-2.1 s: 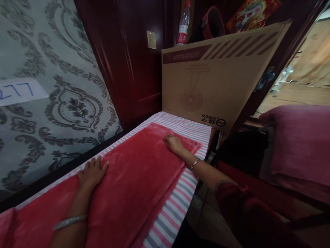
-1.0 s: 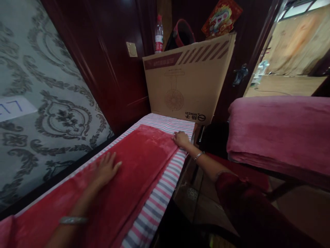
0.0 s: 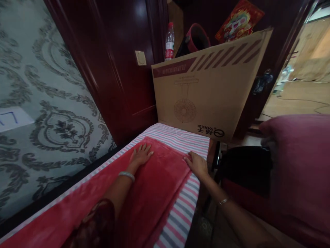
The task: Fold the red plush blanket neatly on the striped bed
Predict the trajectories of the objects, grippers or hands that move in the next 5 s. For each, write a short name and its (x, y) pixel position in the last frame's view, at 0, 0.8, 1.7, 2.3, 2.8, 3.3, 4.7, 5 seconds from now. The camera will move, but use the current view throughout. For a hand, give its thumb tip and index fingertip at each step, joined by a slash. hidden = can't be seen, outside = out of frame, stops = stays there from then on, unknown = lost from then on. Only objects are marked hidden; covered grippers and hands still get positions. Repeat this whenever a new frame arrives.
red plush blanket: (126, 203) (139, 195) outside outside outside outside outside outside
right hand: (186, 157)/(188, 156) (186, 158)/(188, 156) outside outside outside outside outside/(124, 247) outside/(147, 247)

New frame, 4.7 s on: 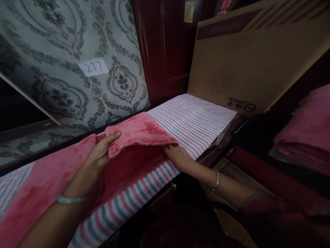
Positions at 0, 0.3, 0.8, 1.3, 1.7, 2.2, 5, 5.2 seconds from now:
red plush blanket: (111, 169) (110, 157) (114, 160) (136, 153) (138, 152) (130, 155) (116, 161) (112, 162)
right hand: (170, 152)/(161, 146) (176, 152)/(172, 152) (177, 153)/(172, 155) (177, 152)/(171, 152) (179, 153)/(173, 156) (179, 153)/(172, 154) (142, 178)/(139, 180) (145, 176)/(143, 176)

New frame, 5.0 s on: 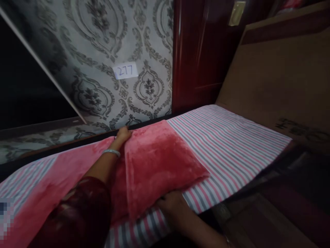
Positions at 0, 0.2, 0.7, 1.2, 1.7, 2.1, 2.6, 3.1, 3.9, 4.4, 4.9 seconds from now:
red plush blanket: (131, 172) (127, 173) (123, 176) (122, 176) (152, 164) (156, 165) (149, 166) (138, 170) (119, 181) (120, 177) (129, 178)
right hand: (158, 202)/(153, 203) (161, 199)/(159, 199) (187, 188)/(187, 181) (192, 191)/(188, 184) (193, 188)/(189, 186) (188, 188)/(188, 186) (196, 190)/(191, 187) (198, 192)/(191, 186) (203, 196)/(193, 188) (179, 180)/(173, 169) (156, 147)/(155, 137)

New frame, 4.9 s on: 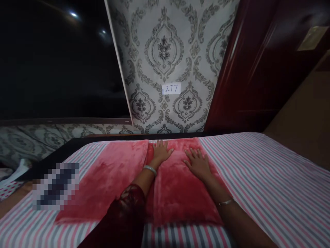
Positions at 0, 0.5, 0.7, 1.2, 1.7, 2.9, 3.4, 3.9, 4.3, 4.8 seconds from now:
red plush blanket: (155, 179) (151, 176) (151, 175) (151, 178) (151, 177) (154, 178) (151, 178) (151, 180) (148, 181) (156, 174)
left hand: (173, 148)/(167, 141) (158, 142)/(157, 136) (142, 147)/(142, 141) (145, 147)/(144, 144) (151, 148)/(149, 142) (151, 187)/(154, 171) (109, 185)/(112, 177) (80, 199)/(76, 203) (85, 178)/(88, 175) unknown
right hand: (185, 159)/(186, 149) (185, 159)/(187, 151) (185, 159)/(186, 151) (181, 154)/(182, 147) (157, 150)/(159, 142) (157, 197)/(158, 177) (149, 209)/(145, 187) (123, 233)/(123, 207) (80, 213)/(87, 169) (95, 194)/(90, 164)

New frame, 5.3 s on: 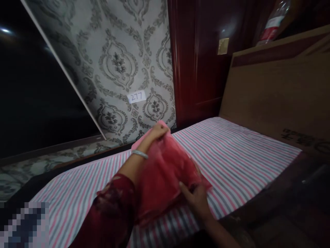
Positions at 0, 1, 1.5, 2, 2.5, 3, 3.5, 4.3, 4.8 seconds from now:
red plush blanket: (165, 172) (172, 169) (168, 170) (143, 142) (148, 176) (146, 177) (150, 177) stops
left hand: (165, 132)/(162, 135) (170, 136)/(168, 138) (168, 132)/(165, 130) (108, 119)/(104, 115) (106, 210)/(113, 198) (111, 197)/(113, 182) (139, 193)/(133, 176) (160, 215)/(157, 188) (161, 217)/(158, 189)
right hand: (178, 180)/(184, 161) (201, 175)/(200, 164) (196, 173)/(195, 160) (177, 119)/(170, 107) (188, 182)/(176, 178) (178, 179)/(174, 161) (163, 181)/(162, 165) (142, 174)/(135, 166) (144, 156)/(140, 150)

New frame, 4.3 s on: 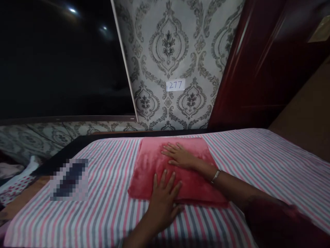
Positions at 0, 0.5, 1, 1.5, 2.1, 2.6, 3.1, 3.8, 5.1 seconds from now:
left hand: (180, 207)/(183, 182) (180, 210)/(183, 183) (163, 200)/(162, 177) (160, 199)/(160, 177) (203, 211)/(206, 184) (201, 209)/(205, 188) (187, 162)/(193, 154) (157, 138)/(158, 134) (191, 194)/(197, 175)
right hand: (168, 162)/(161, 152) (170, 145)/(166, 139) (149, 165)/(141, 158) (152, 142)/(149, 137) (186, 156)/(179, 146) (190, 138)/(187, 132) unknown

